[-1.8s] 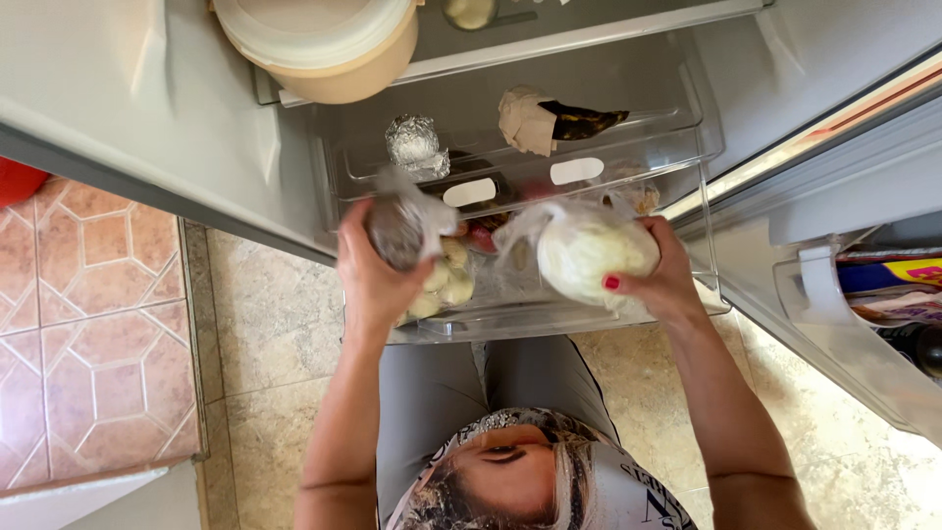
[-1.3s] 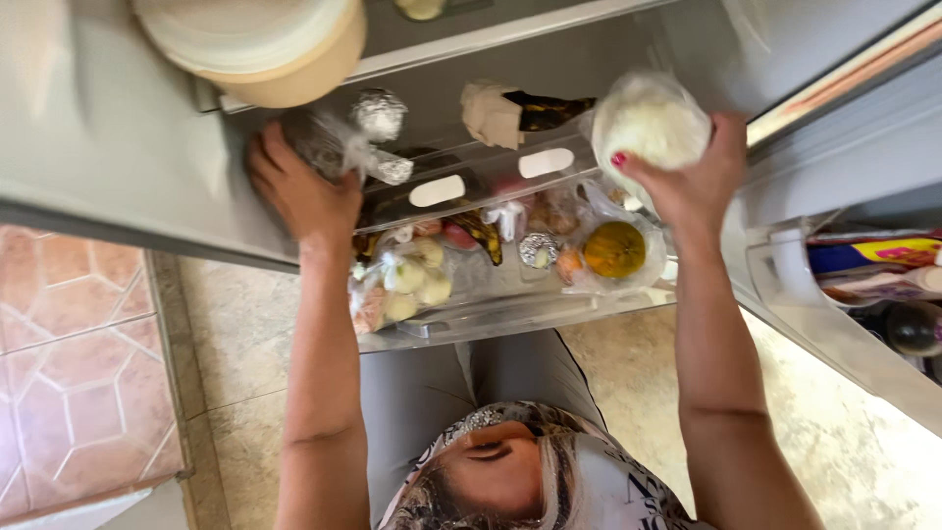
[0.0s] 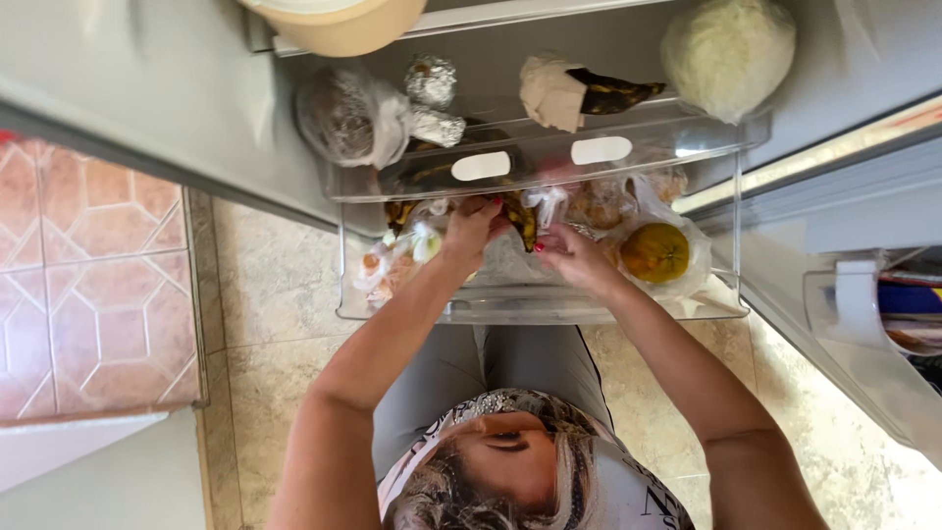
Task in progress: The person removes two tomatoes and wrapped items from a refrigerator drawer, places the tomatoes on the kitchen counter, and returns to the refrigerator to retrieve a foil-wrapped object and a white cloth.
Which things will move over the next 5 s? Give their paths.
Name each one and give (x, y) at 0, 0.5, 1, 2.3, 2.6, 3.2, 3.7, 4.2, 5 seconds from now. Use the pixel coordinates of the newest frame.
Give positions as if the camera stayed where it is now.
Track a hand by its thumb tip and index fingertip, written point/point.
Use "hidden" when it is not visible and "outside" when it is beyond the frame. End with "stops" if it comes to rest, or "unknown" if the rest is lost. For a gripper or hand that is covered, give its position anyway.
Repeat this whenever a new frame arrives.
thin plastic bag of tomatoes: (545, 203) (545, 203) (525, 205) (554, 195) (551, 196) (552, 189) (557, 190) (566, 196) (549, 206)
whole blackened yellow plantain: (517, 215) (517, 215) (482, 228) (457, 203) stops
left hand: (498, 200)/(495, 202) (500, 215)/(486, 192) (486, 210)/(467, 218) (547, 202)/(545, 190) (548, 201)/(538, 194) (542, 200)/(540, 199) (549, 206)/(548, 203) (548, 210)/(545, 204) (516, 239)/(522, 235)
right hand: (539, 254)/(546, 228) (543, 262)/(543, 236) (559, 201)/(547, 186) (563, 203)/(559, 197) (563, 205)/(555, 198) (563, 199)/(556, 192) (566, 206)/(560, 199) (586, 261)/(570, 255) (572, 217)/(565, 205)

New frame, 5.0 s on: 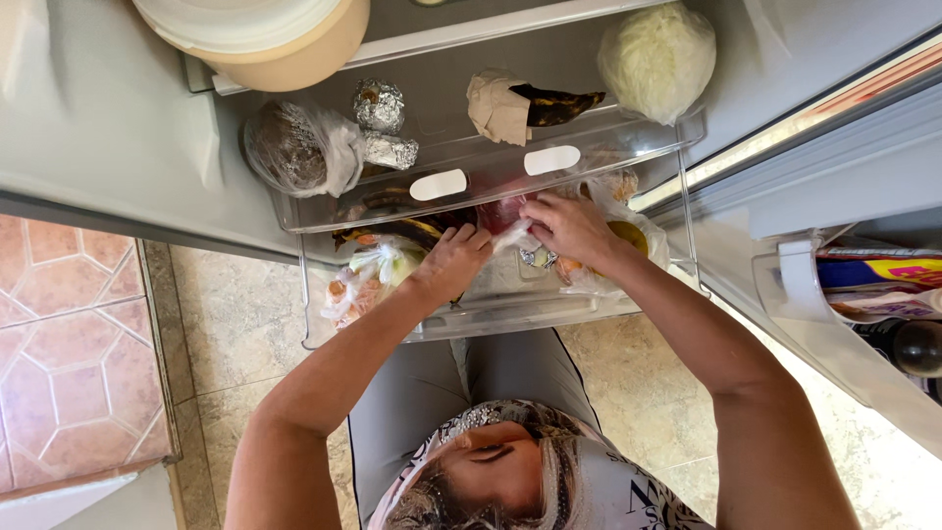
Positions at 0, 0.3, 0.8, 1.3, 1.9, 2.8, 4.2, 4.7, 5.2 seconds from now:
large orange-red tomato: hidden hidden hidden hidden hidden (572, 257) (549, 334) (462, 332) (444, 304)
thin plastic bag of tomatoes: (506, 221) (521, 227) (523, 226) (506, 232) (508, 229) (514, 238) (503, 241) (507, 243) (523, 217)
left hand: (481, 254)/(486, 249) (506, 248)/(504, 238) (496, 259)/(499, 259) (479, 248)/(459, 253) (488, 280)/(490, 230) (486, 282)/(493, 220) (478, 286)/(471, 242) (478, 389)/(463, 295) (476, 341)/(433, 267)
right hand: (533, 227)/(524, 216) (546, 218)/(536, 213) (521, 261)/(518, 253) (531, 271)/(535, 273) (519, 217)/(514, 217) (557, 301)/(583, 227) (534, 376)/(553, 298) (480, 361)/(478, 287) (519, 206)/(520, 203)

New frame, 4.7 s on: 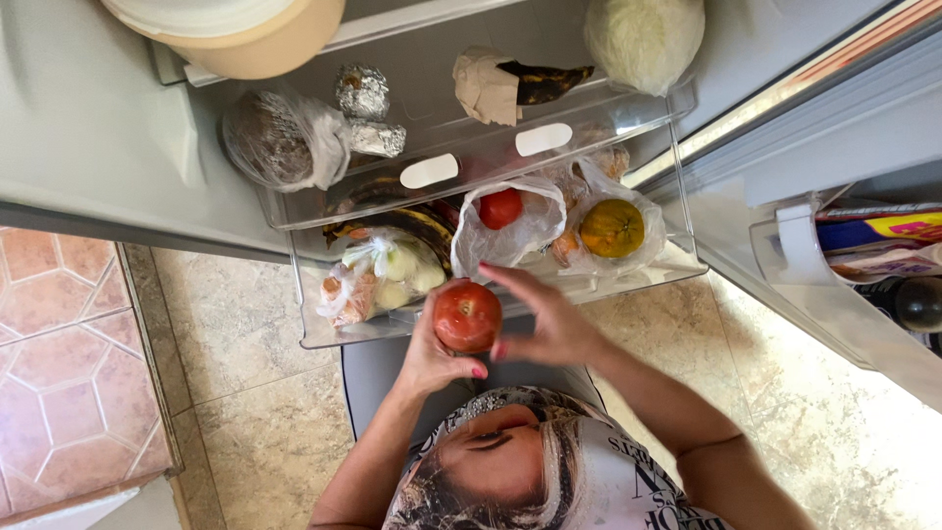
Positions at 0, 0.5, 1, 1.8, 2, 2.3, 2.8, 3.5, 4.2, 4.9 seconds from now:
large orange-red tomato: (467, 317) (444, 288) (451, 276) (459, 281) (461, 283) (460, 283) (463, 292) (437, 255) (435, 105) (432, 118)
smaller bright red tomato: hidden hidden hidden (536, 223) (545, 270) (555, 311) (561, 301) (579, 239) (494, 107) (499, 119)
thin plastic bag of tomatoes: (508, 222) (519, 198) (509, 198) (523, 221) (531, 220) (522, 230) stops
left hand: (488, 373)/(464, 279) (482, 325)/(433, 252) (486, 318)/(444, 247) (488, 321)/(449, 249) (489, 318)/(446, 249) (488, 315)/(431, 250) (493, 324)/(440, 260) (467, 280)/(417, 214) (443, 150)/(411, 62) (475, 253)/(467, 253)
right hand: (488, 344)/(481, 269) (514, 187)/(514, 185) (516, 194)/(521, 179) (556, 258)/(530, 211) (560, 304)/(538, 242) (562, 347)/(538, 279) (563, 329)/(567, 263) (592, 267)/(587, 184) (492, 144)/(501, 83) (583, 237)/(574, 209)

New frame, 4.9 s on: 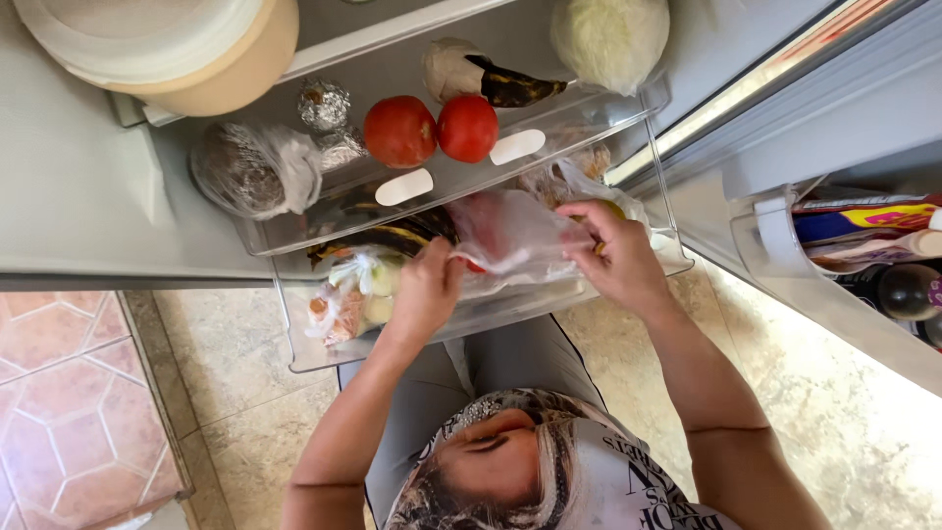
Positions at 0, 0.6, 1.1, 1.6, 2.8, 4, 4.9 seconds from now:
thin plastic bag of tomatoes: (508, 238) (490, 258) (500, 268) (511, 271) (614, 348) (500, 249) (500, 275)
clear plastic crisper drawer: (480, 268) (480, 268) (480, 268) (480, 268) (488, 256) (464, 193) (451, 183)
left hand: (463, 263)/(455, 263) (432, 265)/(441, 282) (478, 301)/(453, 275) (544, 273)/(528, 244) (373, 244)/(372, 225) (356, 239)/(369, 221) (416, 268)/(421, 247)
right hand: (566, 242)/(555, 215) (561, 254)/(544, 244) (558, 275)/(546, 266) (530, 323)/(625, 197) (607, 357)/(610, 351) (505, 236)/(495, 232) (482, 260)/(484, 255)

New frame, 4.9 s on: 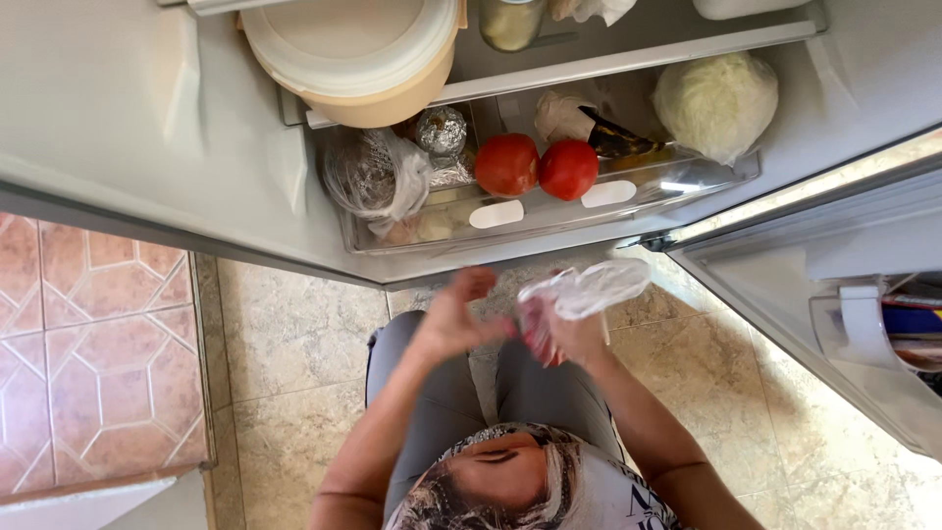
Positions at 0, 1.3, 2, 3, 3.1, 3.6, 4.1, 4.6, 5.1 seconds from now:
large orange-red tomato: (506, 165) (541, 184) (574, 265) (334, 340) (431, 392) hidden hidden hidden hidden
smaller bright red tomato: (568, 169) (582, 175) (518, 288) (266, 407) (345, 452) hidden hidden hidden hidden
thin plastic bag of tomatoes: (556, 312) (446, 314) (464, 344) (447, 392) (454, 418) outside hidden hidden hidden
left hand: (485, 292)/(490, 273) (427, 284)/(447, 289) (450, 327)/(453, 326) (435, 376)/(476, 393) (461, 404)/(454, 385) outside unknown
right hand: (543, 295)/(544, 290) (522, 196)/(566, 163) (620, 250)/(536, 248) (441, 284)/(335, 314) (523, 321)/(406, 341) unknown

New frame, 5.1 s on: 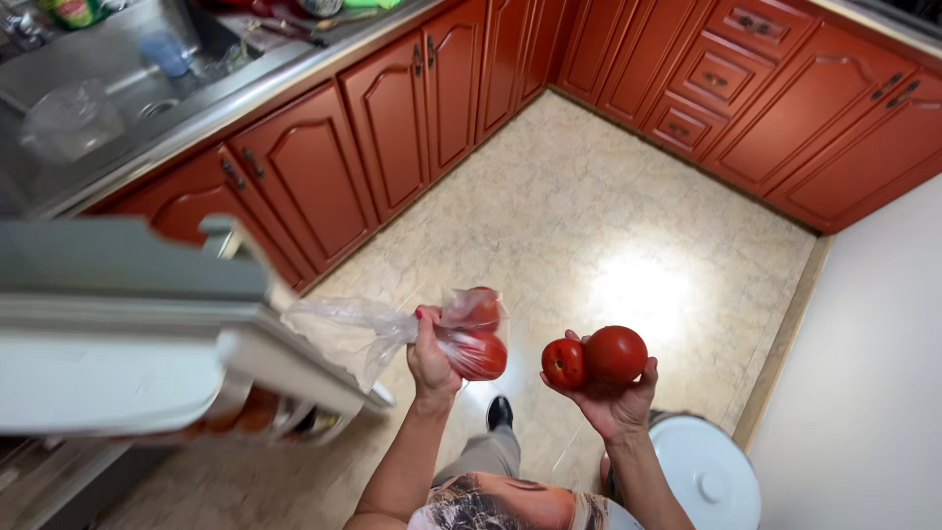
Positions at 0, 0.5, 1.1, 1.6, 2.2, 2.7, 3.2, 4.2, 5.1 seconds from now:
large orange-red tomato: (615, 355) (641, 128) outside outside outside outside outside hidden hidden
smaller bright red tomato: (565, 364) (608, 145) outside outside outside outside outside hidden hidden
thin plastic bag of tomatoes: (453, 334) (511, 161) (504, 28) outside outside outside outside hidden hidden
left hand: (423, 305)/(440, 320) (492, 135)/(506, 145) (488, 4)/(501, 16) outside outside outside outside (423, 194)/(420, 198) outside
right hand: (648, 358)/(587, 336) (664, 139)/(618, 151) outside/(590, 6) outside outside outside outside (412, 174)/(410, 169) outside

